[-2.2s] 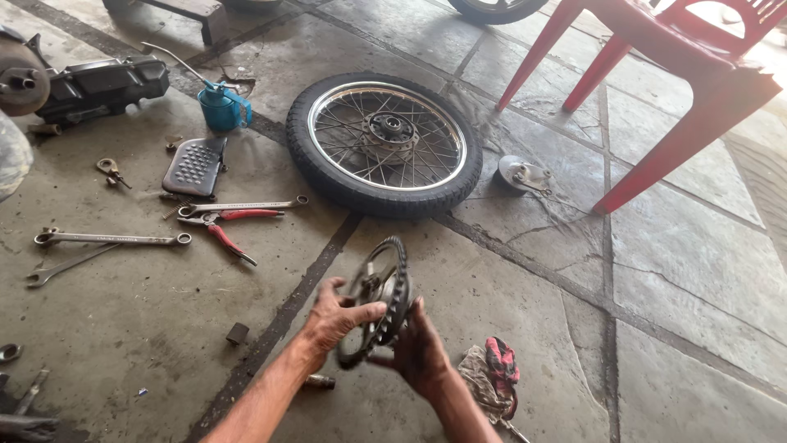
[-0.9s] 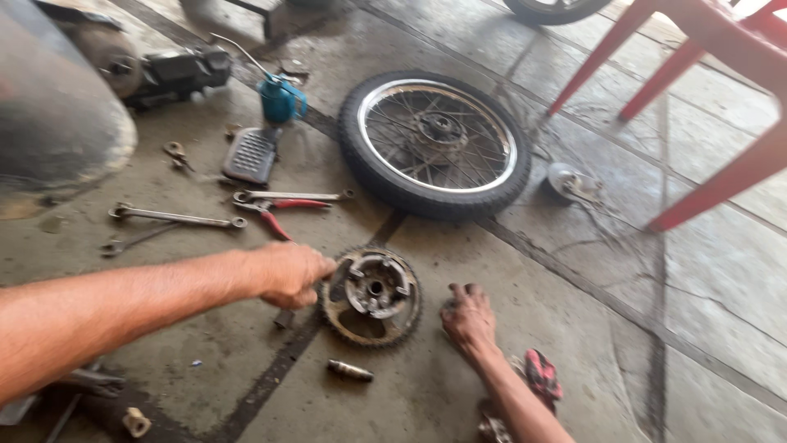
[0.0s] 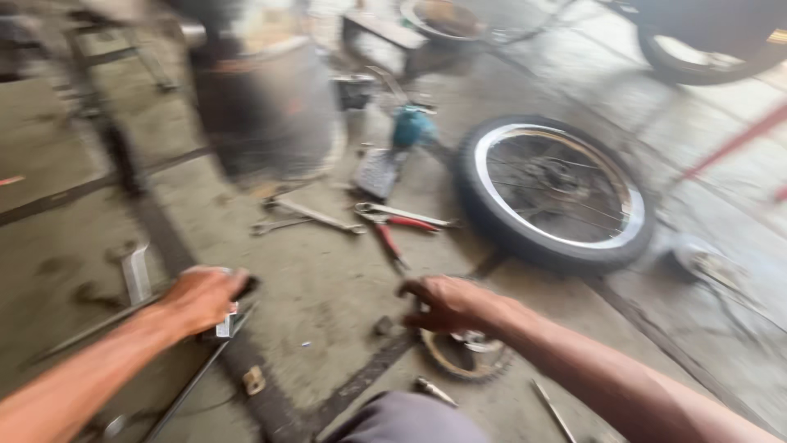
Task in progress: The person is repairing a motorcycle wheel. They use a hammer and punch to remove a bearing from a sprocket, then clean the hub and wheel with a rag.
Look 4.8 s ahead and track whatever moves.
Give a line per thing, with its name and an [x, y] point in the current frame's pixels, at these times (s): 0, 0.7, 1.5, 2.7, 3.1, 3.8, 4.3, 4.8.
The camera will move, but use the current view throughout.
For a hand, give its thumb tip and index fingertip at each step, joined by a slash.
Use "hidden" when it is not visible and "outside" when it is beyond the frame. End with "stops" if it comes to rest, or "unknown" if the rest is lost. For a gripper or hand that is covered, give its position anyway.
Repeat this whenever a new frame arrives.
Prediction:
short sledge hammer: [221, 314] [432, 391] [268, 339] [732, 233] [672, 226] [674, 238] [735, 249] [779, 234]
long steel punch rod: [98, 327] [98, 327] [118, 327] [558, 245] [543, 251] [545, 268] [558, 308] [567, 290]
left hand: [243, 292]/[234, 293] [439, 414]/[447, 406] [172, 314]/[175, 300] [548, 237]/[551, 225] [523, 241]/[520, 232] [523, 266]/[522, 261] [524, 303]/[532, 296] [529, 293]/[534, 284]
right hand: [405, 321]/[405, 294] [431, 332]/[418, 348] [293, 363]/[299, 360] [648, 269]/[657, 273] [593, 271]/[590, 247] [594, 278]/[594, 251] [621, 293]/[623, 260] [633, 273]/[617, 262]

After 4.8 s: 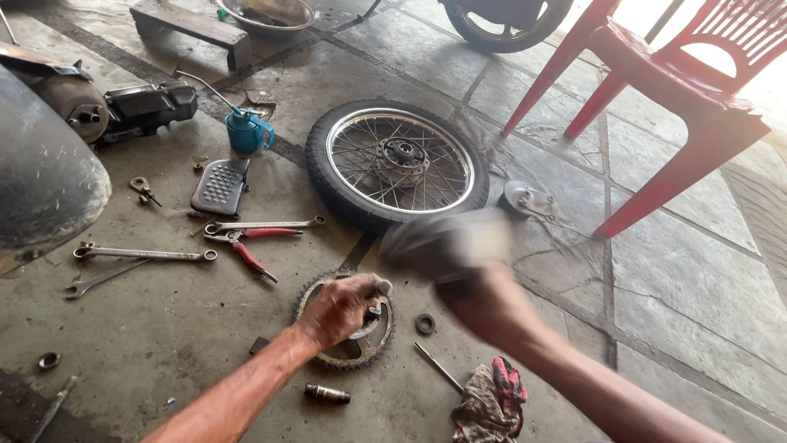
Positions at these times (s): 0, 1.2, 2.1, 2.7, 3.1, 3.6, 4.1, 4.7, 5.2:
toothed sprocket with hub: [348, 322] [348, 322] [348, 322] [348, 322] [348, 322] [348, 322] [348, 322] [348, 322] [343, 291]
short sledge hammer: [445, 244] [464, 171] [389, 236] [442, 179] [499, 113] [434, 196] [433, 216] [399, 279] [414, 266]
long steel punch rod: [378, 297] [369, 285] [364, 277] [368, 259] [369, 272] [359, 267] [359, 313] [344, 291] [343, 243]
left hand: [376, 293]/[378, 284] [370, 288]/[370, 280] [371, 279]/[376, 267] [371, 267]/[371, 258] [375, 272]/[373, 267] [369, 264]/[371, 257] [361, 306]/[369, 303] [344, 284]/[346, 281] [355, 257]/[354, 264]
right hand: [438, 260]/[428, 252] [447, 230]/[443, 219] [424, 274]/[418, 263] [443, 241]/[441, 225] [467, 166]/[463, 173] [439, 248]/[437, 228] [437, 271]/[439, 245] [430, 312]/[419, 293] [438, 297]/[432, 280]

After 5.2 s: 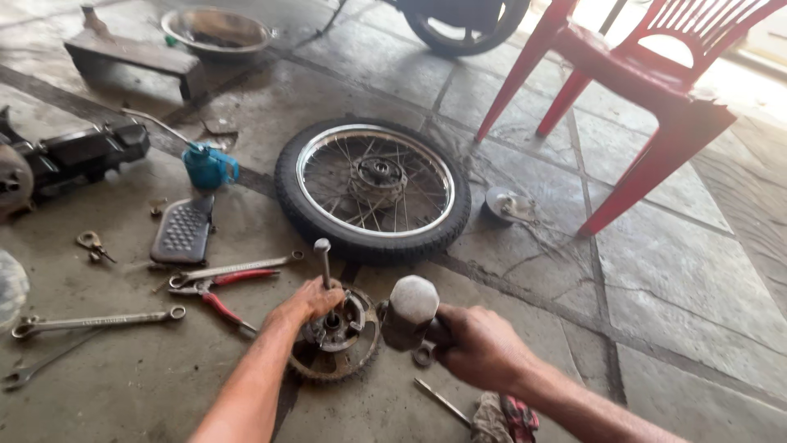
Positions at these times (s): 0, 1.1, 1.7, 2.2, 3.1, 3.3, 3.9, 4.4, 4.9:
toothed sprocket with hub: [332, 332] [351, 382] outside outside outside outside [259, 437] [270, 425] [266, 386]
short sledge hammer: [409, 313] [636, 182] [500, 276] [657, 257] [353, 351] [376, 364] [369, 387] [359, 395] outside
long steel punch rod: [327, 281] [370, 322] [370, 387] [354, 362] [306, 351] [308, 342] [278, 402] [305, 400] [315, 370]
left hand: [341, 294]/[341, 301] [365, 339]/[363, 332] [364, 406]/[361, 395] [347, 395]/[346, 383] [307, 388]/[318, 384] [308, 377]/[305, 379] [299, 397]/[332, 373] [293, 416]/[316, 392] [298, 383]/[338, 366]
right hand: [440, 347]/[430, 327] [518, 233]/[537, 203] [494, 349]/[508, 337] [583, 393]/[573, 304] [330, 416]/[346, 399] [340, 427]/[358, 420] outside/[356, 421] outside/[350, 426] [380, 438]/[394, 401]

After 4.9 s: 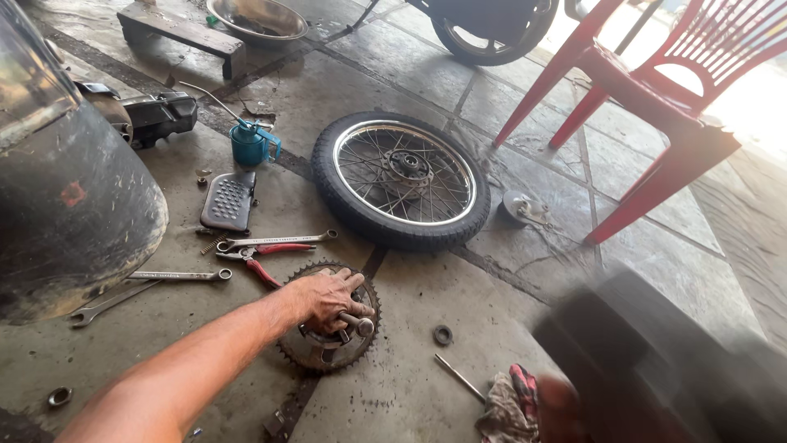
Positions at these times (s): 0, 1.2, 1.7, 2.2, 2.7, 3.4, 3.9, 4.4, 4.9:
toothed sprocket with hub: [326, 319] [316, 343] [307, 329] [297, 329] stops
short sledge hammer: [652, 363] [410, 355] [436, 362] [388, 376] hidden hidden hidden [420, 400] [420, 400]
long steel punch rod: [352, 321] [348, 338] [334, 270] [350, 284] [398, 271] [374, 299] stops
ball bearing: hidden hidden hidden hidden hidden [430, 238] [377, 205] [423, 261] [424, 265]
left hand: [342, 327]/[375, 317] [342, 331]/[371, 313] [345, 288]/[344, 289] [373, 256]/[368, 278] [344, 272]/[350, 258] [437, 235]/[429, 223] [385, 207]/[353, 185] [426, 262]/[397, 223] [432, 266]/[403, 231]
right hand: [429, 358]/[441, 331] [386, 356]/[404, 336] [411, 386]/[418, 383] [403, 346]/[409, 340] [398, 280]/[413, 264] [446, 272]/[430, 204] [458, 305]/[418, 307] [441, 263]/[434, 260] [442, 266]/[437, 264]

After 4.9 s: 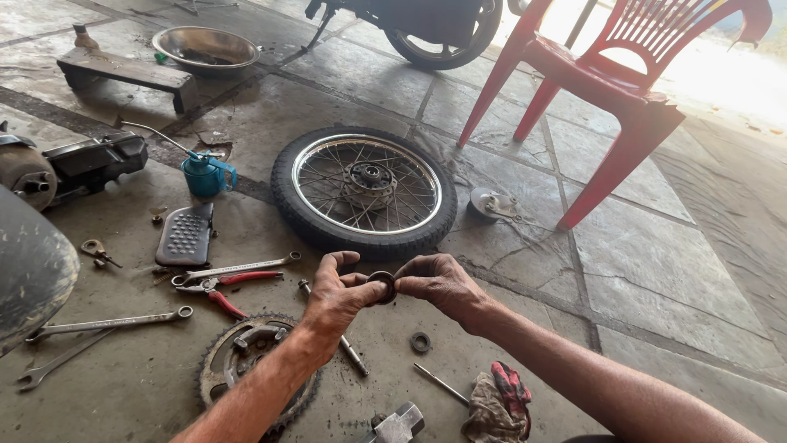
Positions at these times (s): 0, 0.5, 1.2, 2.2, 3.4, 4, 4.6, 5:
toothed sprocket with hub: [258, 373] [258, 373] [258, 373] [260, 371] [236, 365] [219, 344] [209, 361] [209, 361]
ball bearing: [381, 287] [398, 283] [389, 292] [381, 307] stops
dirty red and beige rag: [498, 404] [498, 404] [498, 404] [498, 404] [498, 404] [505, 396] [266, 323] [233, 344]
left hand: [386, 288]/[359, 254] [368, 268]/[384, 289] [397, 298]/[379, 258] [296, 327]/[277, 297] [174, 324]/[179, 308] [157, 382]/[174, 360] [269, 332]/[272, 303] [210, 368]/[225, 345]
right hand: [399, 286]/[396, 284] [412, 286]/[408, 280] [403, 298]/[398, 287] [421, 292]/[428, 284] [438, 339]/[440, 325] [487, 433]/[484, 384] [309, 348]/[323, 273] [321, 368]/[301, 323]

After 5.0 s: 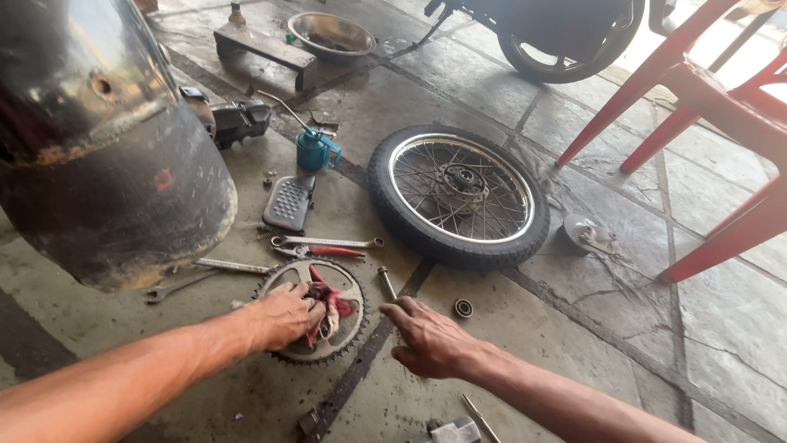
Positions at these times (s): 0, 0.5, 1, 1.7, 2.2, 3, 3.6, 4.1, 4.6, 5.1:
dirty red and beige rag: [323, 308] [349, 237] [372, 287] [420, 248] [482, 274] [418, 254] [440, 277] [399, 269] [475, 308] [495, 349]
left hand: [296, 324]/[310, 307] [350, 241]/[352, 239] [352, 257]/[352, 261] [415, 195]/[451, 217] [342, 226]/[349, 222] [362, 234]/[369, 237] [431, 270]/[422, 229] [390, 224]/[391, 236] [444, 275]/[436, 280] [427, 326]/[425, 321]
right hand: [400, 351]/[386, 304] [368, 288]/[389, 238] [385, 293]/[385, 292] [389, 259]/[398, 218] [463, 257]/[457, 253] [439, 223]/[429, 226] [453, 237]/[434, 235] [406, 294]/[421, 220] [464, 286]/[467, 259] [462, 345]/[456, 333]

